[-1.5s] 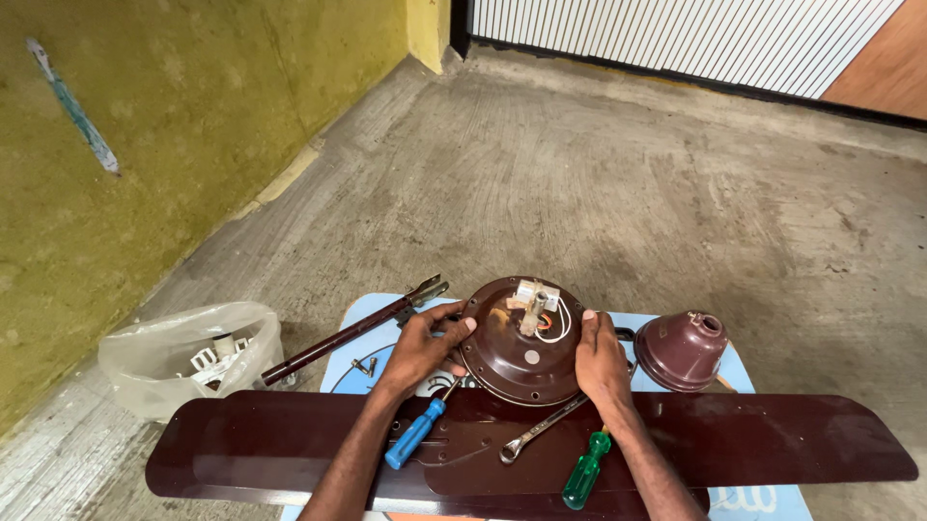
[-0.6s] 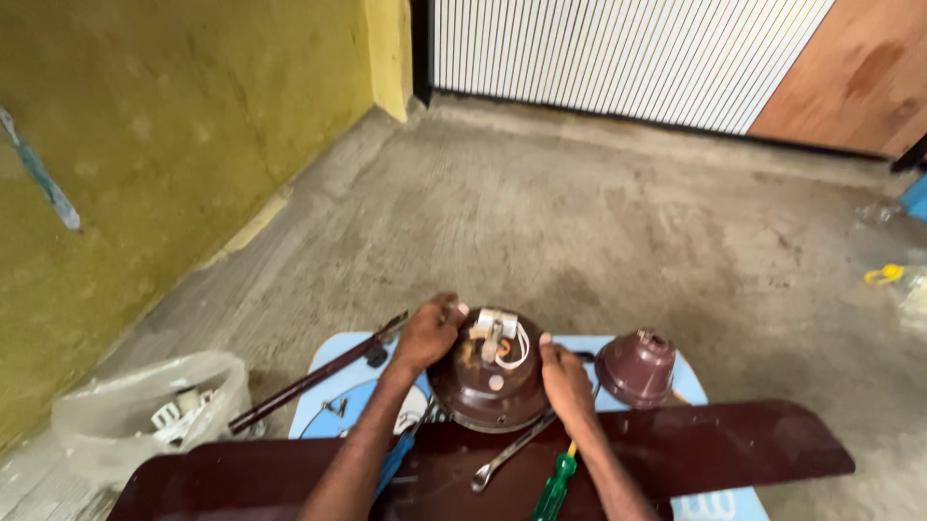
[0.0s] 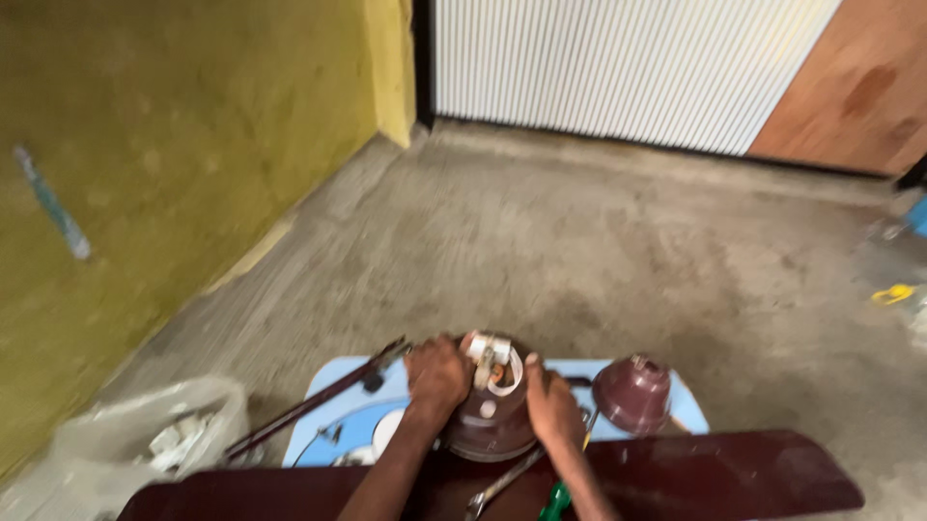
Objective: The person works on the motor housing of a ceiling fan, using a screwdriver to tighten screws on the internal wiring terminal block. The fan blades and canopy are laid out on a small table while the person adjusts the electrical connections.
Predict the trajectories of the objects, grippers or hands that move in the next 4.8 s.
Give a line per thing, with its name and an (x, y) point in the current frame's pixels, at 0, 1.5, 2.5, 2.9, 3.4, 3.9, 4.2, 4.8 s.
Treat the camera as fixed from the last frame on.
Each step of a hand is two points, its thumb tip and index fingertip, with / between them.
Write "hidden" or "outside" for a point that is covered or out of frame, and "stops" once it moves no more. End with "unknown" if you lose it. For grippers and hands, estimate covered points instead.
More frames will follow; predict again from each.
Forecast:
left hand: (469, 345)/(447, 346) (462, 332)/(442, 352) (520, 424)/(472, 316) (515, 425)/(462, 314) (516, 420)/(464, 314) (524, 406)/(444, 315) (466, 435)/(429, 376) (481, 435)/(433, 353)
right hand: (534, 361)/(537, 373) (527, 340)/(536, 369) (585, 278)/(587, 325) (595, 266)/(586, 311) (555, 286)/(551, 328) (538, 404)/(547, 432) (552, 465)/(555, 465) (490, 499)/(486, 465)

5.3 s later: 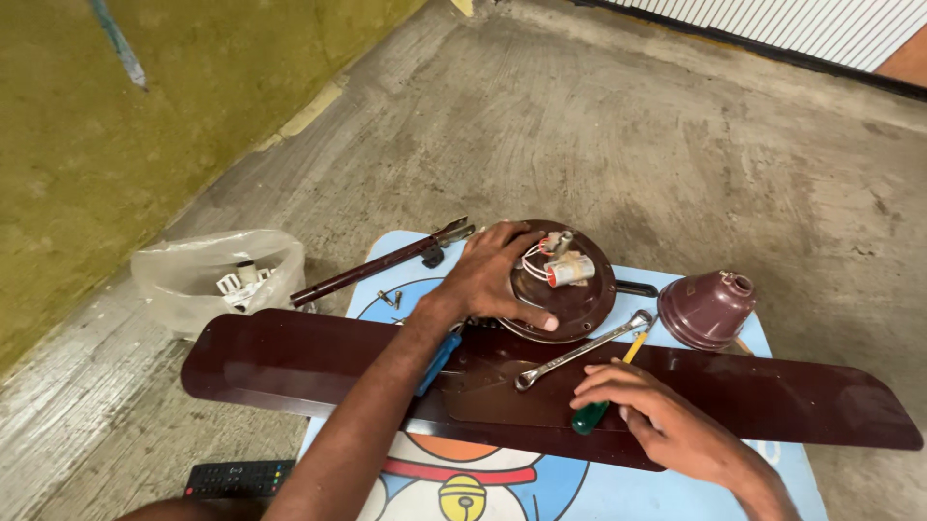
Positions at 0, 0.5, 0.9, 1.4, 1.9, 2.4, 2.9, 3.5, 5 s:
green-handled screwdriver with yellow shaft: (610, 384) (698, 315) (704, 263) (664, 262) (696, 262) (664, 387) (633, 398) (630, 404) (630, 386)
left hand: (546, 334)/(540, 231) (524, 320)/(564, 241) (561, 313)/(557, 212) (564, 313)/(541, 224) (520, 301)/(496, 220) (414, 306)/(417, 299) (423, 309)/(418, 305) (596, 322)/(594, 312) (551, 338)/(554, 327)
right hand: (613, 417)/(577, 404) (714, 320)/(719, 295) (733, 255)/(767, 223) (665, 242)/(723, 193) (723, 243)/(771, 215) (624, 325)/(640, 301) (610, 332)/(632, 309) (610, 332)/(631, 307) (605, 323)/(609, 299)

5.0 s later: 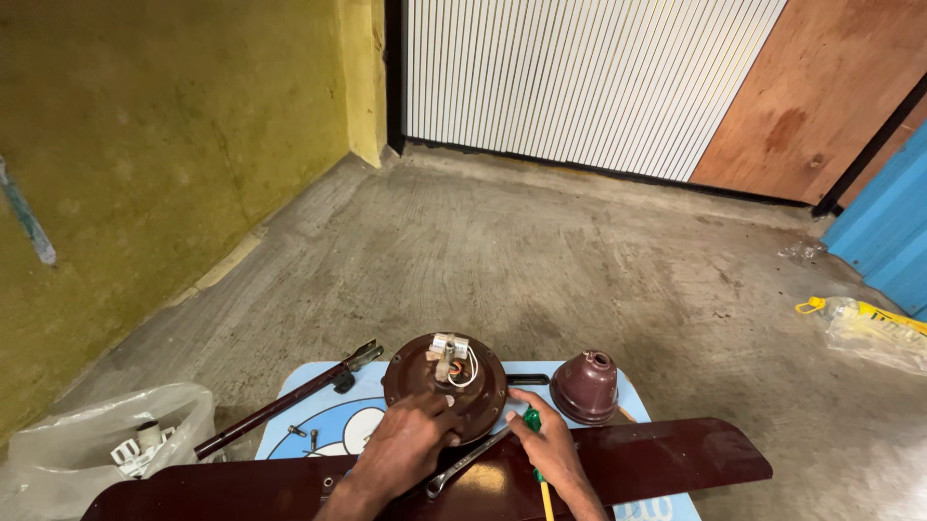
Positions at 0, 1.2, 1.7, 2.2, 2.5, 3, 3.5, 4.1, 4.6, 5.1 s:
left hand: (453, 441)/(454, 429) (465, 429)/(465, 424) (461, 433)/(465, 426) (442, 430)/(458, 424) (431, 429)/(455, 422) (414, 431)/(437, 422) (471, 427)/(474, 418) (486, 422)/(483, 413) (456, 423)/(468, 414) (457, 423)/(469, 411)
right hand: (507, 416)/(508, 393) (510, 420)/(508, 407) (509, 421)/(506, 415) (507, 422)/(505, 422) (501, 424)/(506, 421) (505, 422)/(506, 423) (502, 425)/(503, 425) (502, 427)/(505, 419) (500, 424)/(509, 392) (499, 427)/(507, 406)

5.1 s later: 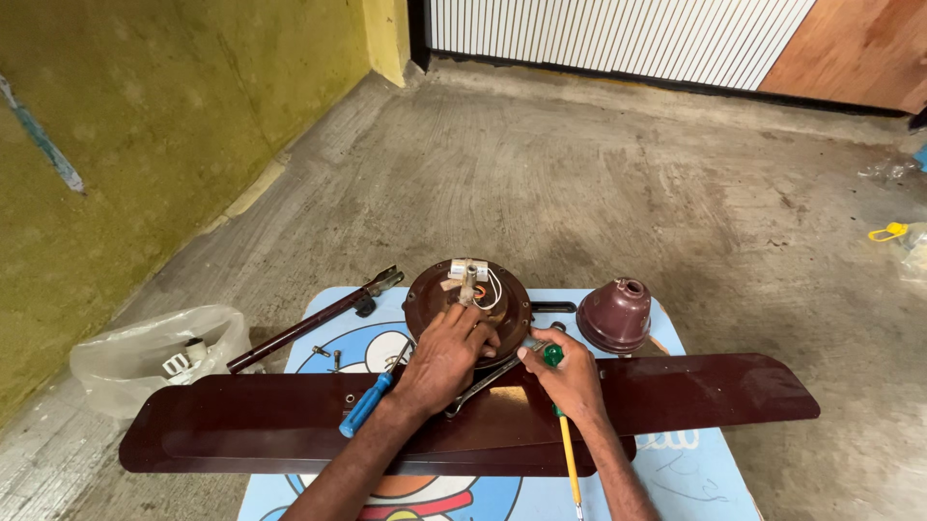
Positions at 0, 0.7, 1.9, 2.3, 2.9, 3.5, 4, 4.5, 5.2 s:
left hand: (477, 349)/(489, 337) (482, 353)/(489, 348) (499, 359)/(488, 350) (494, 359)/(485, 349) (493, 360)/(483, 348) (494, 359)/(483, 349) (489, 359)/(483, 350) stops
right hand: (522, 353)/(531, 334) (520, 357)/(533, 335) (518, 355)/(528, 341) (517, 357)/(527, 352) (512, 360)/(525, 360) stops

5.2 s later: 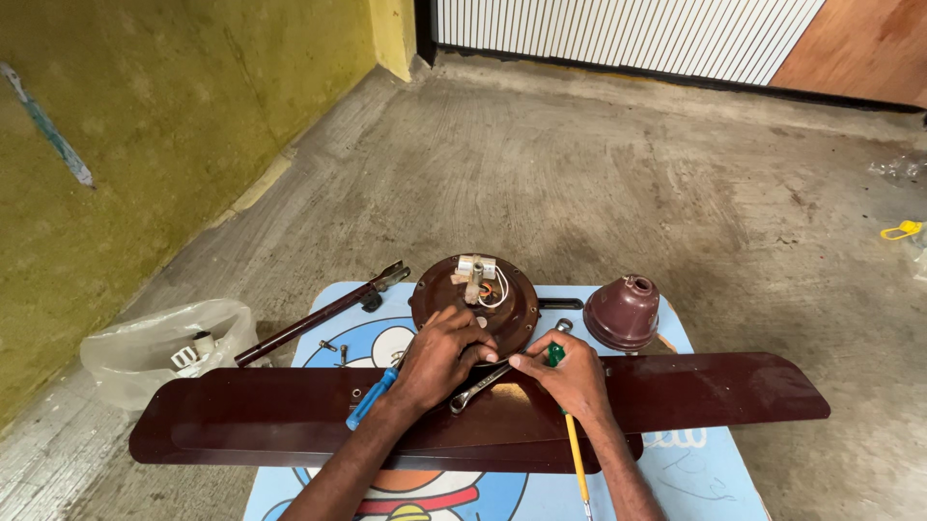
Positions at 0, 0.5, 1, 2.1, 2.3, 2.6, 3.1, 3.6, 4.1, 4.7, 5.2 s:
green-handled screwdriver with yellow shaft: (566, 412) (567, 411) (567, 410) (567, 411) (596, 374) (606, 269) (524, 281) (491, 304) (514, 290) (518, 289) (490, 278)
right hand: (515, 361)/(532, 361) (514, 361)/(532, 359) (517, 359)/(532, 362) (518, 358)/(532, 359) (584, 296)/(587, 318) (678, 186)/(645, 215) (550, 200)/(531, 238) (486, 228)/(485, 266) (530, 217)/(521, 253) (546, 221)/(530, 253) (490, 232)/(482, 230)

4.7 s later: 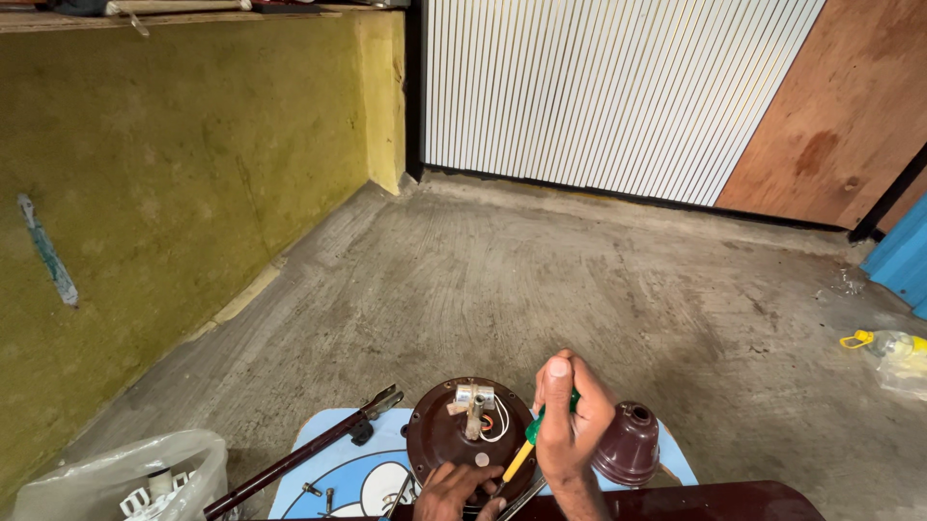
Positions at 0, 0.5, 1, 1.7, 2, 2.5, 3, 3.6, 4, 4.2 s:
green-handled screwdriver with yellow shaft: (535, 433) (506, 421) (510, 420) (517, 424) (514, 428) (512, 432) (514, 431) (508, 422) stops
right hand: (560, 361)/(544, 392) (505, 372)/(495, 367) (495, 392)/(515, 356) (511, 396)/(505, 384) (502, 407)/(506, 376) (502, 419)/(525, 375) (497, 416)/(527, 373) (495, 393)/(523, 363) (490, 391)/(512, 364) (501, 392)/(513, 366)

